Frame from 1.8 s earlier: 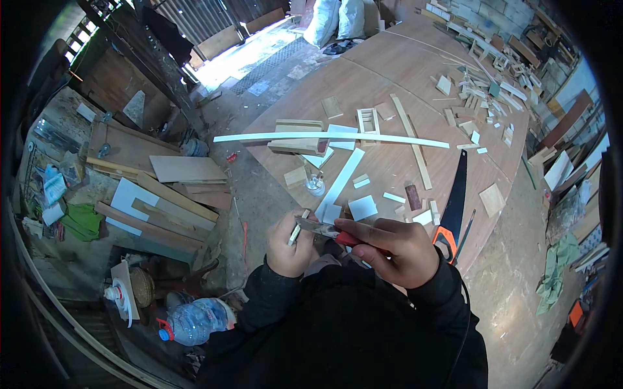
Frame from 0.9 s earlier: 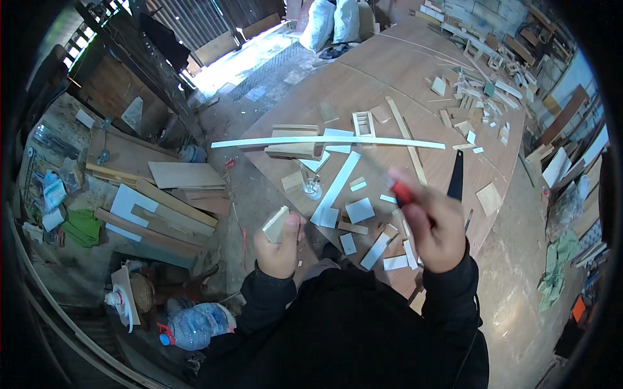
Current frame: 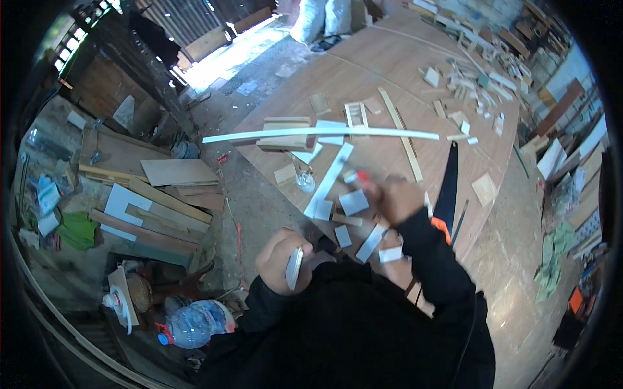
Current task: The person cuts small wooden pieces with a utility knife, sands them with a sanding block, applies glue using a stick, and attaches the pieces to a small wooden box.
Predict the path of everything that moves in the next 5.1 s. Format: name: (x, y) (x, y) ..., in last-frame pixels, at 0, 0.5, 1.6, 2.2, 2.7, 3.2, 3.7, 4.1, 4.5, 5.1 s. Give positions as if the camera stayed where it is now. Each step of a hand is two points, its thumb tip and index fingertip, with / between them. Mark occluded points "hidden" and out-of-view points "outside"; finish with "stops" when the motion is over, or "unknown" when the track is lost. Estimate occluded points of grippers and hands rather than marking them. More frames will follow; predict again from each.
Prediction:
red utility knife: (363, 178) (340, 203) (348, 187) (350, 189) (337, 209) (335, 199) (342, 207) (339, 202) (385, 149) (355, 172)
small wooden piece with one white face: (294, 267) hidden (278, 216) (298, 220) (303, 226) (316, 243) (309, 227) (312, 228) (309, 202) (318, 203)
left hand: (310, 243)/(306, 241) (291, 207)/(306, 219) (295, 205)/(300, 219) (291, 203)/(306, 211) (286, 200)/(311, 224) (303, 213)/(324, 239) (295, 200)/(318, 225) (299, 204)/(319, 229) (297, 191)/(318, 201) (312, 195)/(325, 194)
right hand: (378, 194)/(375, 182) (356, 218)/(346, 192) (364, 209)/(353, 183) (364, 203)/(353, 190) (354, 230)/(339, 205) (349, 222)/(340, 203) (360, 234)/(346, 209) (353, 226)/(341, 204) (401, 168)/(390, 159) (338, 195)/(342, 182)

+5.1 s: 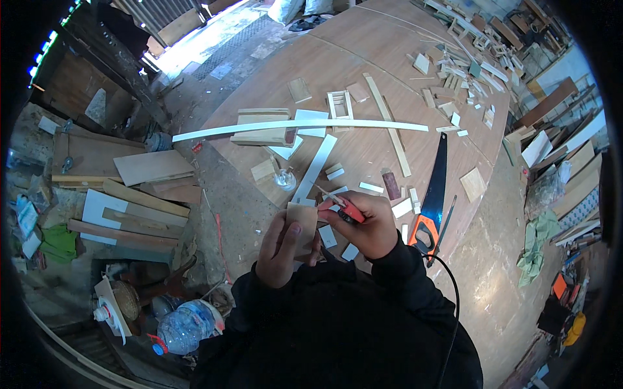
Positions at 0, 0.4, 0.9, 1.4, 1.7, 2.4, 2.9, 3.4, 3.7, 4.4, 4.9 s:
red utility knife: (348, 207) (335, 168) (368, 153) (367, 163) stops
small wooden piece with one white face: (301, 229) (287, 198) (300, 170) (299, 149) (306, 149) (321, 164) (324, 209) (299, 253) (308, 259) (341, 250) (347, 237)
dark red sanding block: (390, 185) (390, 185) (390, 185) (390, 176) (391, 182) (383, 170) (367, 205) (346, 248) (342, 250) (380, 250) (410, 250)
left hand: (294, 222)/(308, 215) (284, 191)/(293, 191) (298, 163)/(304, 161) (298, 142)/(308, 148) (306, 143)/(316, 148) (313, 158)/(336, 171) (326, 218)/(345, 210) (281, 245)/(313, 257) (286, 245)/(316, 267) (320, 223)/(340, 267) (355, 244)/(357, 230)
right hand: (325, 220)/(328, 205) (325, 185)/(330, 172) (372, 169)/(377, 160) (386, 186)/(398, 179) (384, 191)/(400, 185) (399, 170)/(392, 160) (363, 217)/(380, 179) (349, 226)/(348, 203) (339, 239)/(335, 216) (378, 243)/(384, 225) (388, 240)/(393, 215)

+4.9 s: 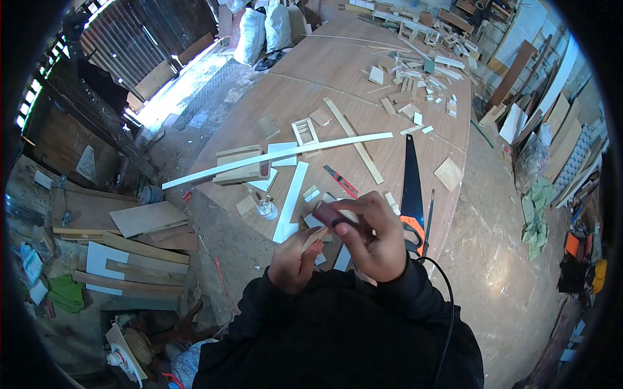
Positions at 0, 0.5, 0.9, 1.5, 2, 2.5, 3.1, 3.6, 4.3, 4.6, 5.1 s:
small wooden piece with one white face: (313, 238) (308, 237) (314, 229) (307, 230) (305, 229) (296, 229) (293, 233) (261, 241) (248, 245) (257, 243) (241, 243)
dark red sanding block: (336, 220) (316, 217) (341, 200) (325, 215) (316, 204) (300, 206) (302, 215) (307, 226) (337, 242) (346, 258) (245, 286)
left hand: (320, 242)/(323, 232) (319, 237)/(320, 231) (316, 232)/(316, 219) (316, 232)/(315, 220) (312, 227)/(312, 218) (304, 226)/(307, 217) (301, 229)/(306, 220) (257, 238)/(284, 242) (242, 240)/(248, 229) (247, 235)/(252, 224) (228, 235)/(238, 236)
right hand: (340, 228)/(341, 207) (320, 223)/(317, 201) (331, 216)/(346, 177) (330, 227)/(330, 197) (325, 213)/(323, 184) (311, 219)/(304, 190) (310, 220)/(309, 189) (323, 224)/(330, 191) (340, 240)/(343, 216) (349, 257)/(352, 236) (253, 291)/(267, 273)

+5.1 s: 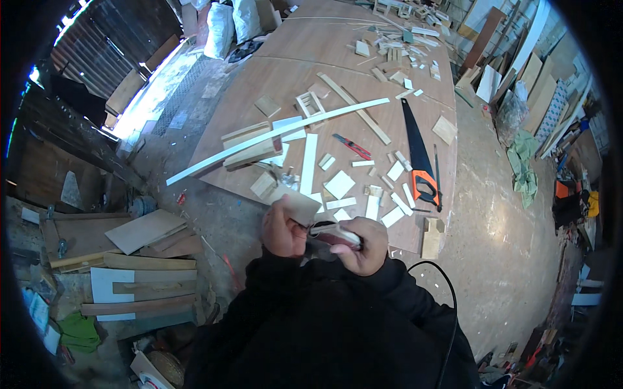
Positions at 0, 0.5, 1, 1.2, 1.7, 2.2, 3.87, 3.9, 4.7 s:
small wooden piece with one white face: (295, 206) (276, 210) (256, 210) (261, 201) (285, 189) (250, 199) (223, 161) (224, 160) (332, 176)
dark red sanding block: (335, 236) (291, 239) (329, 228) (343, 226) (361, 213) (348, 183) (350, 173) stops
thin glue applicator stick: (277, 172) (277, 172) (277, 172) (277, 172) (277, 172) (277, 172) (287, 162) (292, 161) (369, 206)
left hand: (279, 201)/(289, 201) (261, 203)/(261, 221) (252, 196)/(265, 198) (255, 181)/(268, 193) (286, 188)/(283, 174) (249, 192)/(251, 188) (224, 153)/(231, 152) (225, 151)/(233, 150) (333, 160)/(340, 174)
right hand: (330, 247)/(342, 223) (287, 243)/(292, 231) (326, 231)/(337, 223) (339, 230)/(349, 224) (363, 212)/(371, 212) (347, 187)/(354, 177) (305, 165)/(308, 166) (308, 165)/(311, 167) (373, 224)/(377, 209)

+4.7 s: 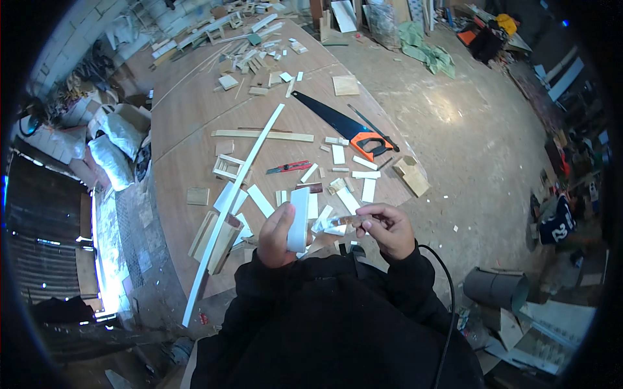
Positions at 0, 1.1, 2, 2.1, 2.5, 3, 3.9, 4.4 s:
small wooden piece with one white face: (298, 220) (381, 179) (230, 285) (229, 288) (214, 307) (207, 290) (208, 281) (222, 248)
thin glue applicator stick: (349, 219) (419, 182) (272, 228) (262, 230) (256, 233) (262, 236) (252, 229) (254, 227)
left hand: (287, 208)/(302, 211) (371, 168)/(385, 180) (225, 292)/(230, 288) (225, 297)/(229, 293) (209, 313)/(212, 310) (202, 296)/(205, 293) (203, 284)/(207, 283) (209, 251)/(221, 247)
right hand: (364, 224)/(356, 210) (427, 189)/(414, 183) (296, 215)/(291, 212) (279, 218)/(275, 215) (267, 232)/(267, 227) (274, 236)/(272, 230) (267, 222)/(270, 215) (283, 218)/(273, 213)

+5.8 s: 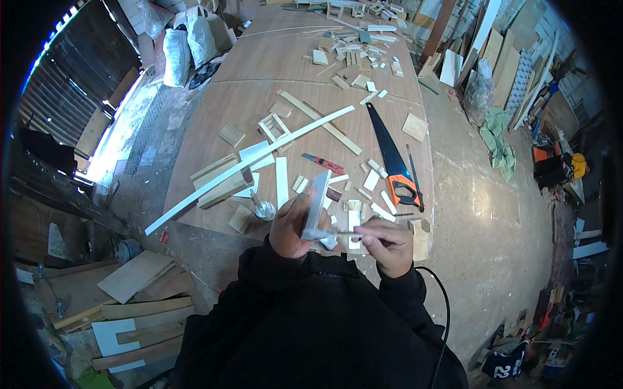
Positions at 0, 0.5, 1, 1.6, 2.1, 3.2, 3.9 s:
small wooden piece with one white face: (316, 205) (311, 204) (309, 201) (302, 206) (302, 212) (300, 217) (301, 220)
thin glue applicator stick: (341, 234) (345, 204) (334, 223) (350, 194) (332, 210) (345, 195) (347, 201)
left hand: (301, 186)/(305, 213) (300, 187)/(303, 216) (297, 180)/(304, 205) (298, 185)/(304, 215) (297, 198)/(306, 219) (300, 198)/(299, 223) (301, 203)/(302, 228)
right hand: (364, 238)/(356, 226) (367, 220)/(362, 208) (359, 225)/(353, 213) (369, 204)/(365, 194) (356, 217)/(353, 201) (363, 213)/(364, 198) (364, 226)/(365, 212)

